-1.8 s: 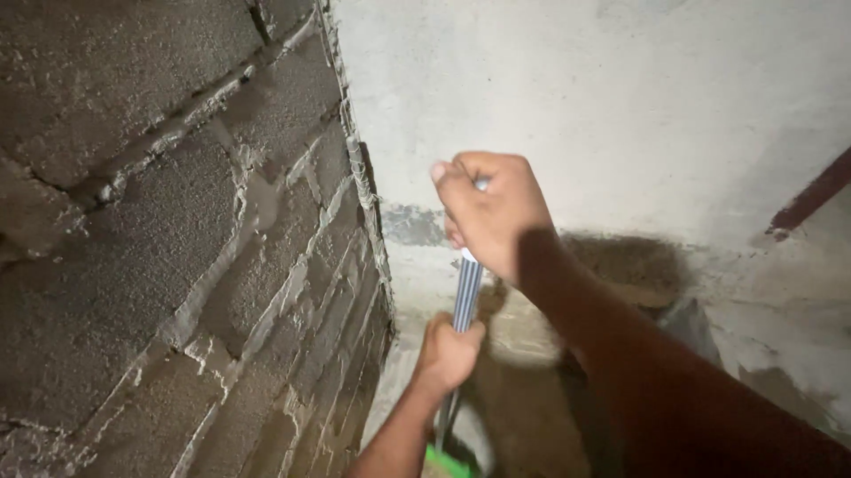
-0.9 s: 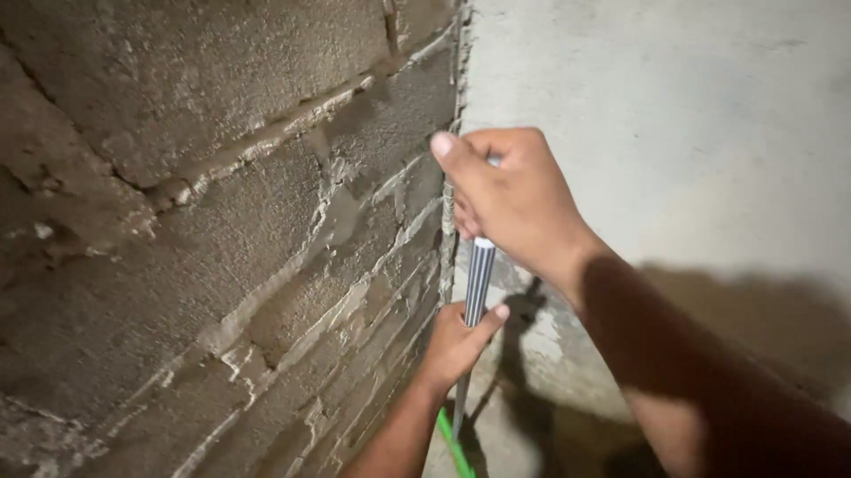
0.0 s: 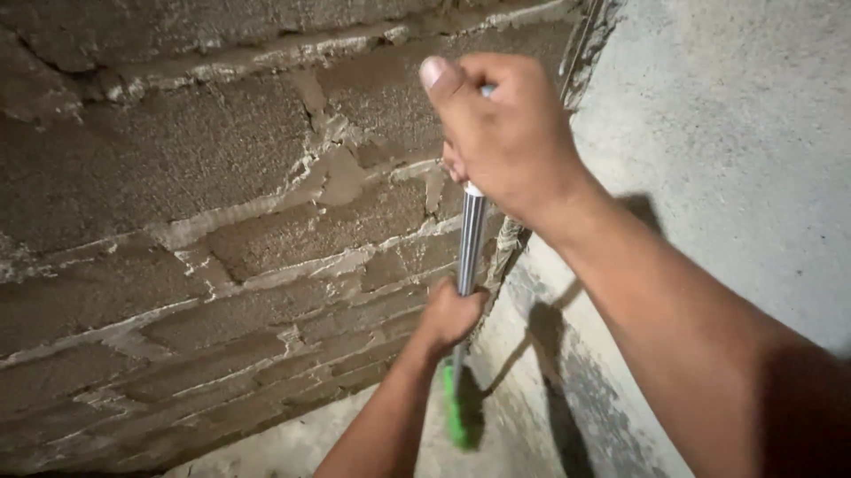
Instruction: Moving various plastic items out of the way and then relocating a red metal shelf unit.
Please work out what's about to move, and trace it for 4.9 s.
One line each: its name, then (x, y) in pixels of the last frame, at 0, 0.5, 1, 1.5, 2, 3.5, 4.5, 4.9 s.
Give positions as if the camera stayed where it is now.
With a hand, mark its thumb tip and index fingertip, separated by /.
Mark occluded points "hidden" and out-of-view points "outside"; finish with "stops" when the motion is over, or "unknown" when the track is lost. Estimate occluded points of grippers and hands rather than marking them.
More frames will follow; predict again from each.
green broom with striped metal handle: (465, 285) (473, 285) (479, 296) (451, 287) (450, 280) (403, 303) (423, 289) (387, 317)
left hand: (479, 298)/(471, 308) (479, 298)/(472, 307) (486, 309)/(475, 311) (461, 300)/(454, 313) (466, 293)/(462, 306) (419, 314)/(411, 320) (443, 302)/(436, 306) (400, 332)/(393, 338)
right hand: (425, 83)/(447, 143) (459, 87)/(482, 143) (450, 141)/(476, 185) (410, 107)/(435, 155) (377, 152)/(408, 192) (373, 152)/(406, 184) (351, 127)/(388, 175) (365, 192)/(398, 226)

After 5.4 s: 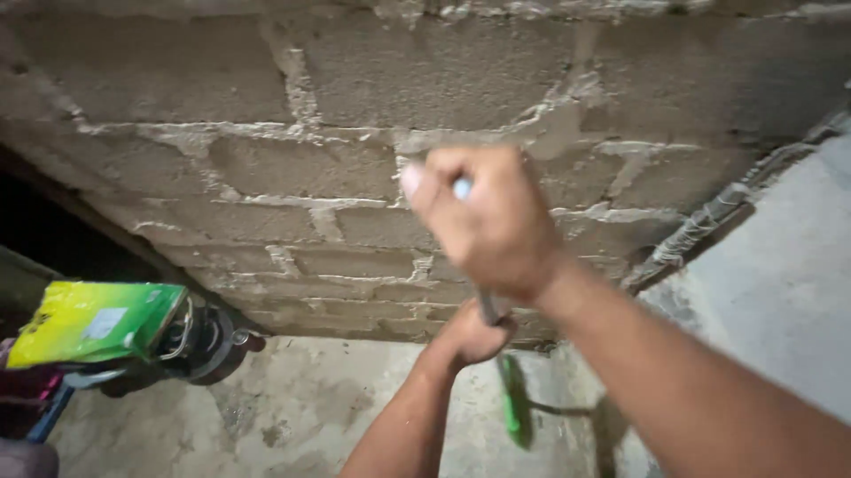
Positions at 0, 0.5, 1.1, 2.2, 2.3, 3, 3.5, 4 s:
green broom with striped metal handle: (491, 312) (384, 317) (282, 357) (187, 373) (168, 361) (89, 431) (10, 418) outside
left hand: (505, 326)/(509, 315) (410, 323)/(404, 322) (322, 361)/(314, 360) (252, 347)/(256, 338) (253, 337)/(254, 340) (172, 390)/(174, 381) (142, 368)/(151, 384) (119, 389)/(129, 395)
right hand: (421, 174)/(452, 224) (355, 175)/(385, 226) (234, 261)/(263, 304) outside/(31, 377) outside outside outside outside

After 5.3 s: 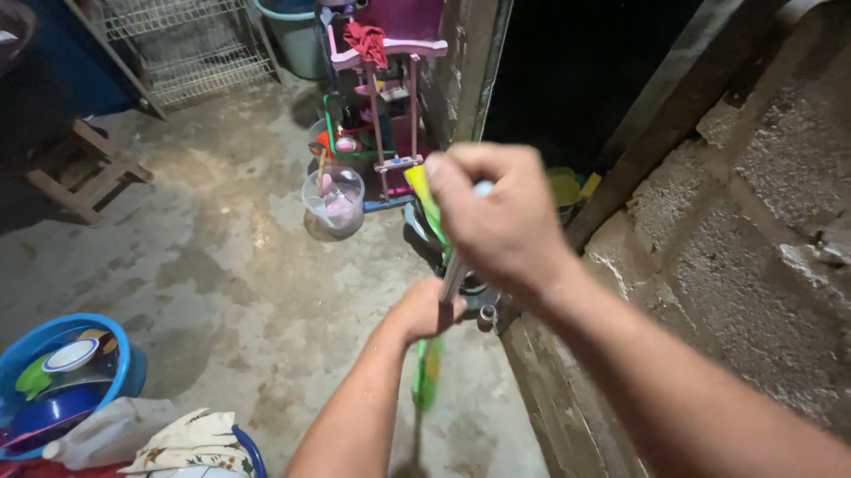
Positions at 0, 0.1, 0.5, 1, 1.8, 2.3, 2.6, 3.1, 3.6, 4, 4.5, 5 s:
green broom with striped metal handle: (449, 289) (468, 279) (470, 322) (452, 311) (210, 417) outside (282, 456) outside outside outside outside outside
left hand: (464, 304)/(456, 308) (481, 297)/(473, 302) (484, 346)/(480, 344) (477, 306)/(467, 318) (258, 349)/(213, 358) outside (306, 381)/(317, 387) outside (269, 423)/(262, 430) outside (297, 465)/(290, 471) (310, 473)/outside
right hand: (431, 158)/(450, 204) (460, 115)/(470, 175) (438, 178)/(448, 220) (425, 110)/(436, 171) unknown

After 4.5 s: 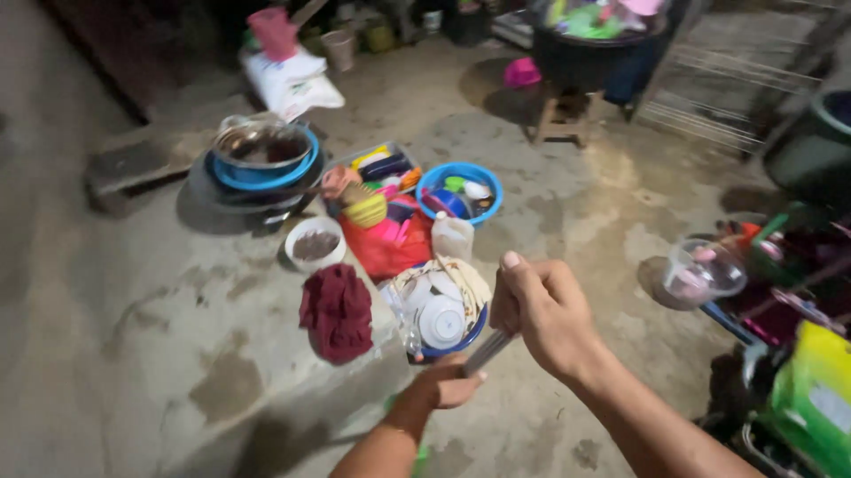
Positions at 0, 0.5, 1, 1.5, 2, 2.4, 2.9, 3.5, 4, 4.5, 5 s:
green broom with striped metal handle: (473, 362) (481, 361) (552, 381) outside outside outside outside outside outside outside outside
left hand: (484, 376)/(472, 373) (499, 388)/(479, 389) (566, 397)/(556, 400) outside outside outside outside outside outside outside (832, 319)/(834, 314)
right hand: (510, 260)/(508, 317) (601, 194)/(575, 250) (591, 318)/(604, 380) (802, 447)/outside outside outside outside outside unknown

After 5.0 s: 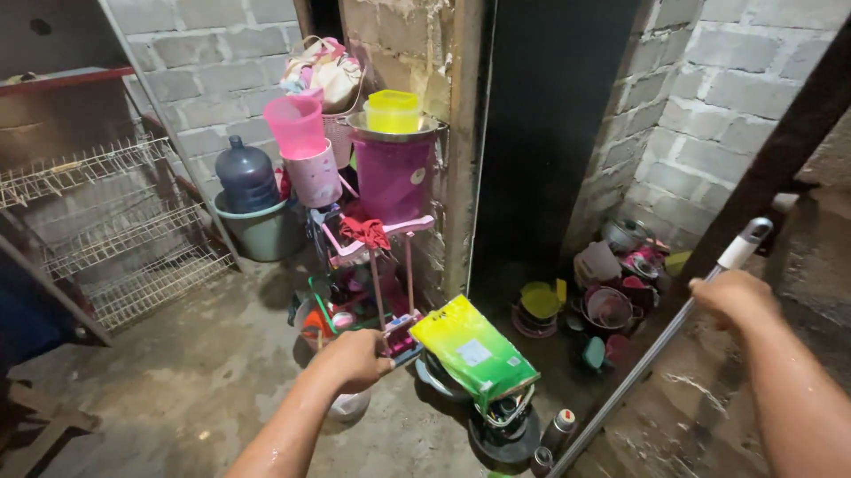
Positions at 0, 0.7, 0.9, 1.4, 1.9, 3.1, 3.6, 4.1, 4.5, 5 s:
red metal shelf unit with wire racks: (86, 179) (86, 179) (86, 179) (86, 179) (86, 179) (86, 179) outside outside outside outside
left hand: (390, 365)/(381, 354) (354, 235)/(352, 225) (280, 222)/(278, 214) outside outside outside outside outside outside outside
right hand: (698, 280)/(722, 292) (490, 188)/(508, 183) (359, 177)/(371, 163) (115, 213)/(124, 197) (49, 194)/(75, 195) outside outside outside outside outside

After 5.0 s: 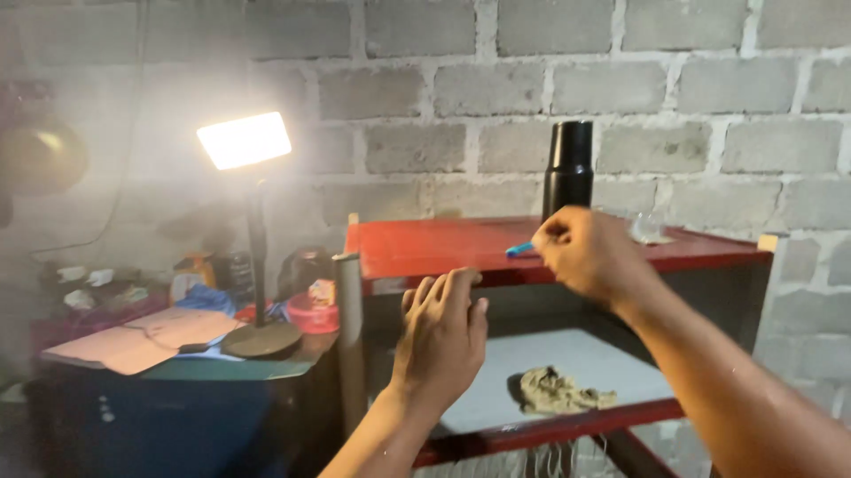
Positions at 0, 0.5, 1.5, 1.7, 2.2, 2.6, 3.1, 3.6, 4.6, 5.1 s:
red metal shelf unit with wire racks: (558, 412) (558, 412) (558, 412) (558, 412) (558, 412) (558, 412) (558, 412) (558, 412) outside outside
black tumbler: (569, 177) (563, 192) (659, 255) (625, 391) (485, 340) (510, 321) stops
blue disposable razor: (521, 248) (530, 252) (526, 284) (479, 357) (399, 381) (388, 402) (376, 427) stops
clear plastic blister package: (644, 230) (644, 230) (644, 230) (644, 230) (644, 230) (644, 230) (613, 226) (661, 364) outside outside
left hand: (482, 303)/(473, 277) (521, 253)/(511, 242) (514, 295)/(515, 284) (466, 364)/(472, 355) (397, 399)/(399, 402) (434, 380)/(422, 383) (544, 349)/(530, 356) (543, 368)/(529, 377) outside outside
right hand: (538, 237)/(547, 241) (545, 218)/(597, 204) (690, 297)/(652, 294) (659, 399)/(633, 413) (461, 383)/(488, 342) (514, 372)/(521, 350) (615, 233)/(622, 203) (669, 366)/(670, 332) outside outside/(358, 465)

